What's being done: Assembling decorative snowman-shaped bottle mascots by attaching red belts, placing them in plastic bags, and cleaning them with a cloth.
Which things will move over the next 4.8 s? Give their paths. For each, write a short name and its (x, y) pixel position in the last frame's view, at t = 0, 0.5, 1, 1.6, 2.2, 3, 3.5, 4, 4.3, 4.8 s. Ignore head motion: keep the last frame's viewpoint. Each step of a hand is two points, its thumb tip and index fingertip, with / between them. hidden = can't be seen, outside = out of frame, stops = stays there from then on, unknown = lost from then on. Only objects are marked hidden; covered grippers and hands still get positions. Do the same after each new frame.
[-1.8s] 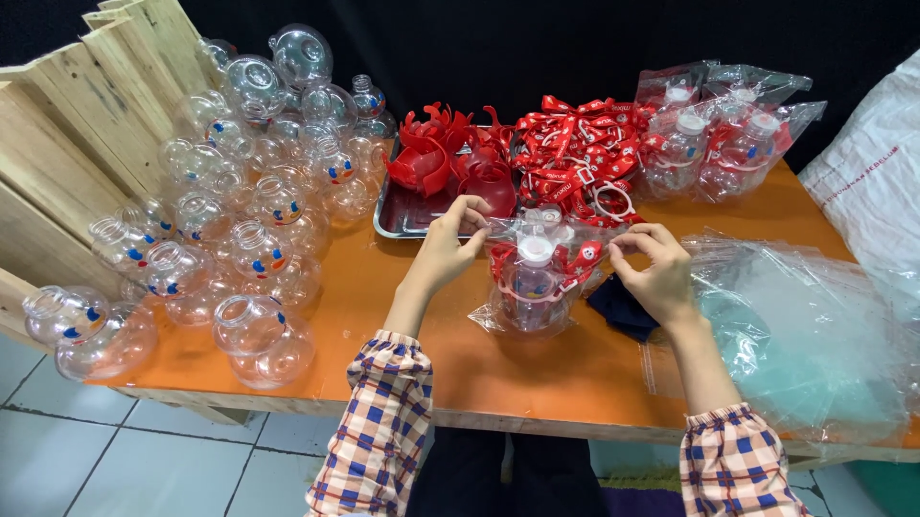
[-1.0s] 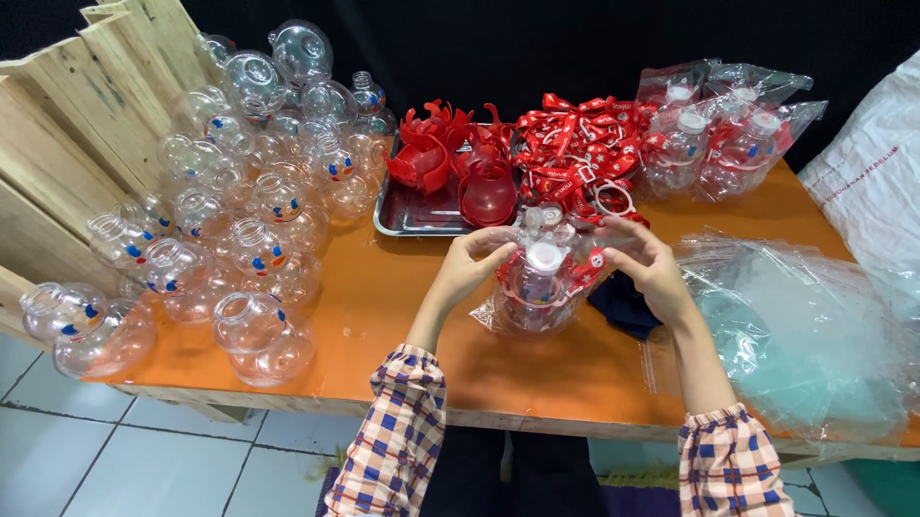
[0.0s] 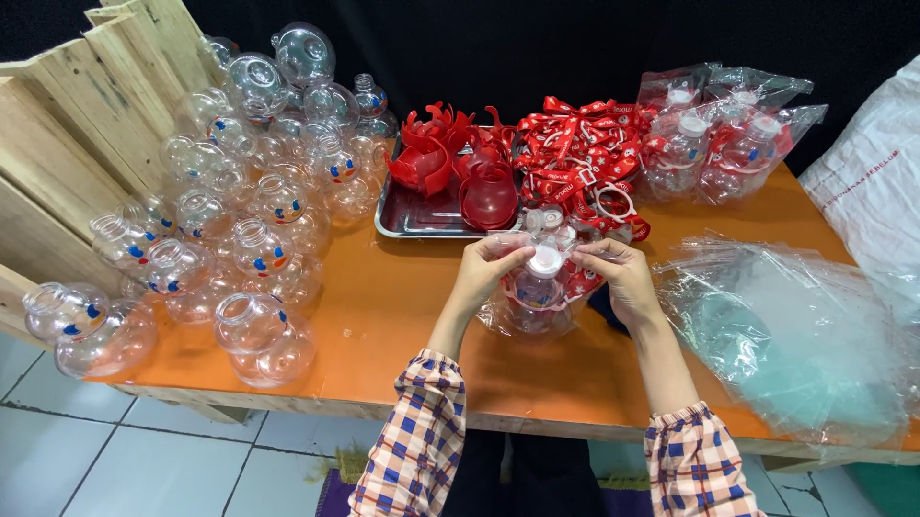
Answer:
bagged snowman bottle with white cap and red strap: (540, 287) (540, 286) (538, 284) (539, 284) (542, 286) (544, 288) (548, 285) (583, 226) (646, 185) (769, 138)
left hand: (537, 253)/(532, 238) (528, 244)/(527, 234) (523, 243)/(524, 229) (498, 240)/(504, 233) (503, 249)/(506, 237) (550, 341)/(505, 273) (551, 337)/(509, 276) (563, 310)/(538, 229) (584, 264)/(565, 188) (526, 201)/(503, 182)
right hand: (567, 256)/(575, 247) (577, 264)/(580, 230) (587, 262)/(591, 229) (605, 256)/(600, 240) (621, 254)/(616, 241) (566, 322)/(577, 303) (544, 334)/(578, 299) (534, 277)/(618, 238) (576, 224)/(656, 188) (715, 168)/(807, 148)

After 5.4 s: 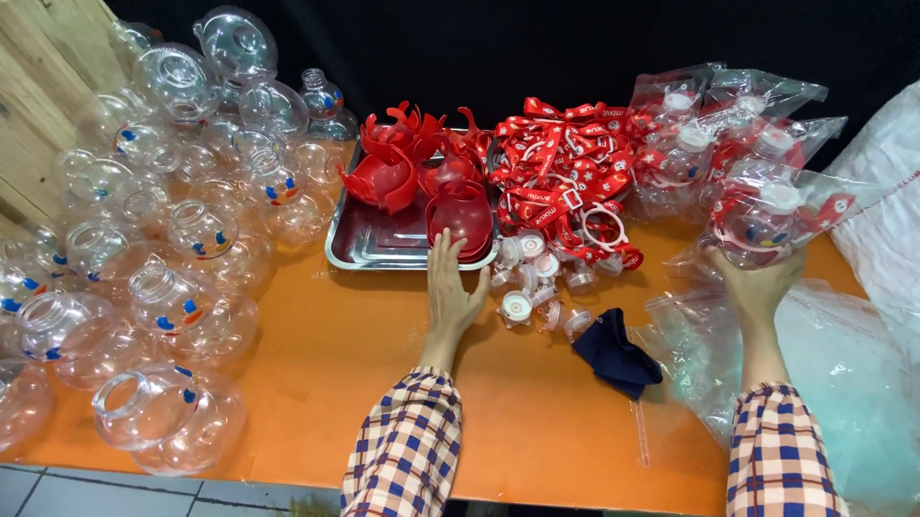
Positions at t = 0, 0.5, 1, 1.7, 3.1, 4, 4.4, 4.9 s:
bagged snowman bottle with white cap and red strap: (762, 221) (768, 226) (787, 229) (779, 233) (757, 218) stops
clear uncapped snowman bottle: (170, 419) (170, 419) (170, 419) (170, 419) (170, 419) (170, 419) (170, 419) (250, 382)
left hand: (484, 268)/(465, 238) (479, 271)/(460, 241) (481, 269)/(458, 241) (479, 270)/(458, 243) (476, 286)/(451, 254) (421, 297)/(398, 269) (439, 307)/(419, 267) (438, 307)/(423, 284)
right hand: (711, 250)/(801, 233) (722, 254)/(801, 247) (742, 271)/(802, 268) (723, 270)/(737, 263) (498, 291)/(506, 278) (475, 314)/(480, 300) (376, 346)/(377, 313) (235, 427)/(252, 345)

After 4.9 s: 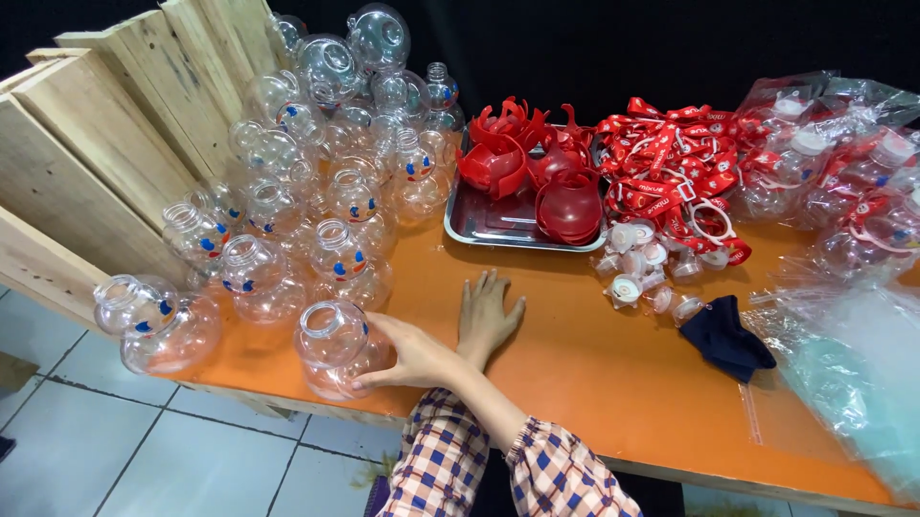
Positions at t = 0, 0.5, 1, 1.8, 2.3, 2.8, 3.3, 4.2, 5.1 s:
clear uncapped snowman bottle: (342, 349) (416, 306) (509, 244) (541, 264) (545, 266) (583, 283) (601, 298) (585, 283) (568, 271)
dark navy cloth: (726, 340) (726, 340) (726, 340) (726, 340) (726, 340) (726, 340) (726, 340) (725, 332) (658, 350)
left hand: (517, 297)/(501, 274) (520, 299)/(504, 281) (520, 307)/(505, 281) (520, 317)/(500, 260) (536, 318)/(507, 256) (568, 339)/(545, 273) (576, 349)/(562, 282) (575, 333)/(547, 273) (619, 365)/(607, 333)
right hand: (350, 385)/(358, 312) (417, 341)/(430, 278) (489, 280)/(532, 244) (571, 281)/(571, 270) (578, 289)/(575, 262) (615, 307)/(617, 284) (637, 320)/(635, 302) (720, 337)/(729, 322) (625, 329)/(631, 316)

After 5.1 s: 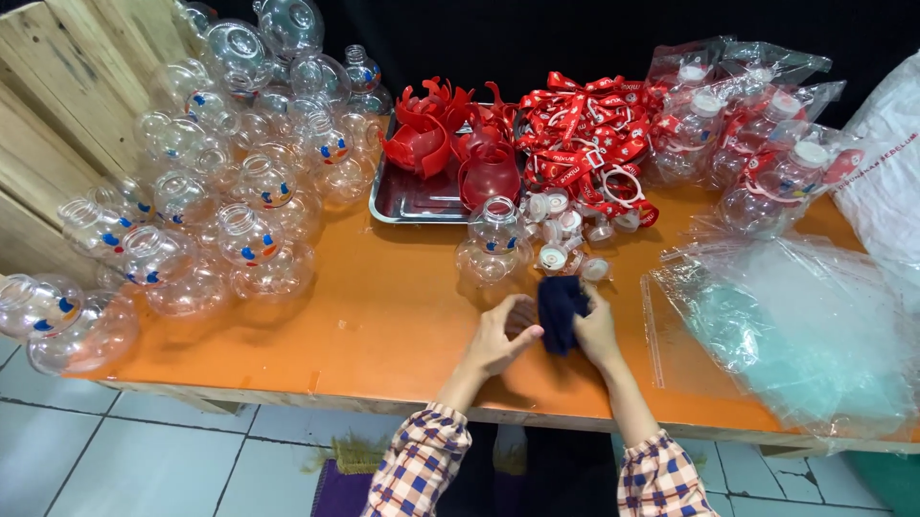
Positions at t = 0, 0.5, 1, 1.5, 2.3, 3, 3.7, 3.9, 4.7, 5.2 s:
dark navy cloth: (561, 310) (542, 306) (543, 326) (538, 312) (532, 316) (520, 314) (526, 309) (524, 305) (518, 309) (522, 323)
left hand: (542, 331)/(534, 301) (520, 317)/(520, 295) (526, 319)/(525, 303) (519, 312)/(504, 314) (513, 310)/(510, 302) (487, 316)/(503, 302) (499, 315)/(509, 306) (498, 311)/(507, 298) (509, 308)/(512, 298) (499, 316)/(508, 307)
right hand: (554, 297)/(560, 285) (543, 310)/(553, 297) (554, 318)/(551, 309) (553, 316)/(551, 299) (546, 307)/(542, 303) (542, 310)/(537, 305) (555, 292)/(544, 283) (546, 292)/(547, 270) (527, 314)/(524, 285) (532, 319)/(531, 315)

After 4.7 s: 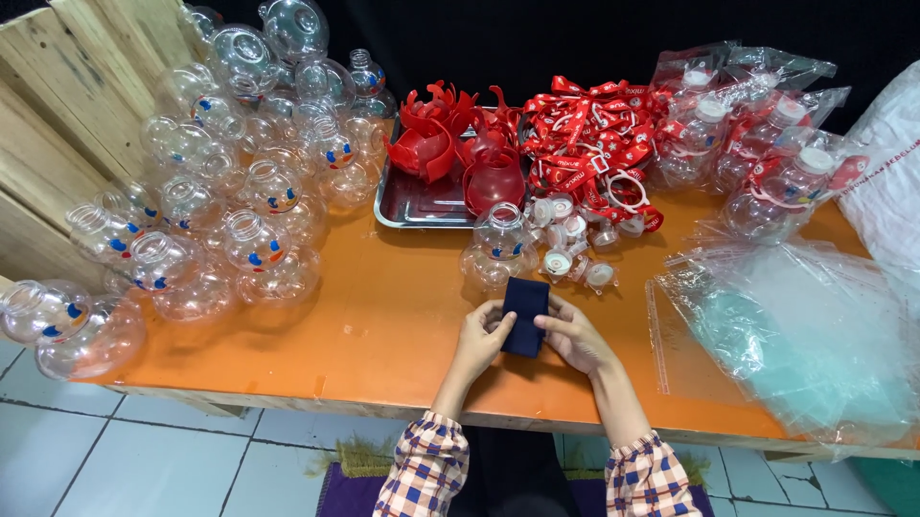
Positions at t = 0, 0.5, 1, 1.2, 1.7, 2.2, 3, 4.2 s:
clear uncapped snowman bottle: (500, 250) (500, 250) (500, 250) (500, 250) (500, 250) (500, 250) (501, 265) (489, 270)
dark navy cloth: (523, 316) (527, 329) (525, 322) (526, 319) (533, 313) (596, 288) (541, 280) (512, 312)
left hand: (514, 314)/(517, 304) (504, 322)/(512, 314) (498, 323)/(509, 325) (498, 314)/(502, 298) (520, 318)/(517, 296) (510, 301)/(435, 244) (508, 313)/(476, 258) (508, 311)/(465, 263)
right hand: (532, 321)/(528, 291) (536, 326)/(536, 322) (528, 319)/(525, 290) (526, 326)/(529, 292) (524, 329)/(526, 298) (591, 292)/(598, 278) (551, 295)/(535, 261) (527, 317)/(502, 294)

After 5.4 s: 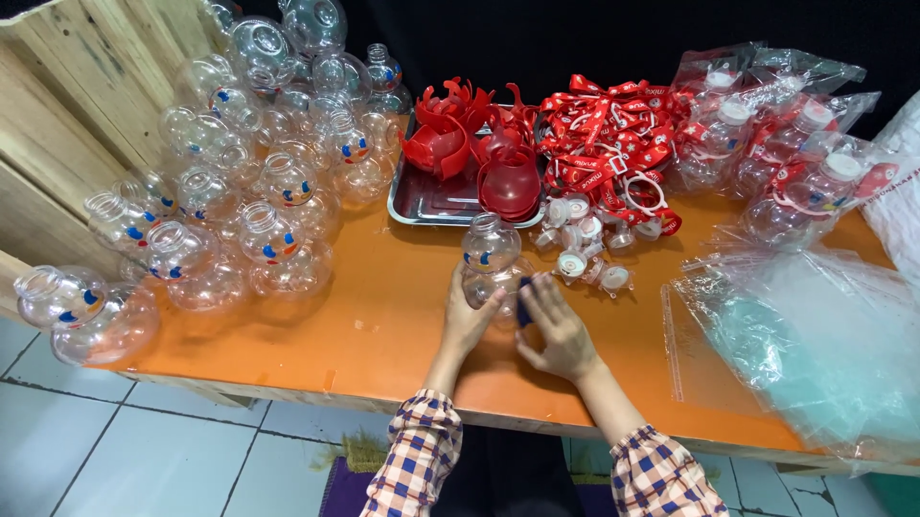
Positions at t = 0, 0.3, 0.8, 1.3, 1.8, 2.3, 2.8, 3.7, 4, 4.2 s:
clear uncapped snowman bottle: (492, 264) (494, 264) (486, 264) (503, 270) (505, 274) stops
dark navy cloth: (526, 300) (525, 296) (530, 292) (540, 292) (539, 290) (536, 294) (534, 291) (544, 292) (537, 289) (548, 289)
left hand: (508, 292)/(471, 258) (510, 291)/(467, 258) (500, 283)/(458, 256) (519, 305)/(473, 262) (522, 311)/(477, 260) stops
right hand: (514, 332)/(522, 287) (512, 330)/(520, 287) (525, 314)/(531, 279) (541, 316)/(537, 278) (530, 315)/(540, 276) (524, 324)/(530, 284) (521, 326)/(532, 280) (531, 313)/(546, 276) (527, 324)/(534, 280) (530, 311)/(545, 269)

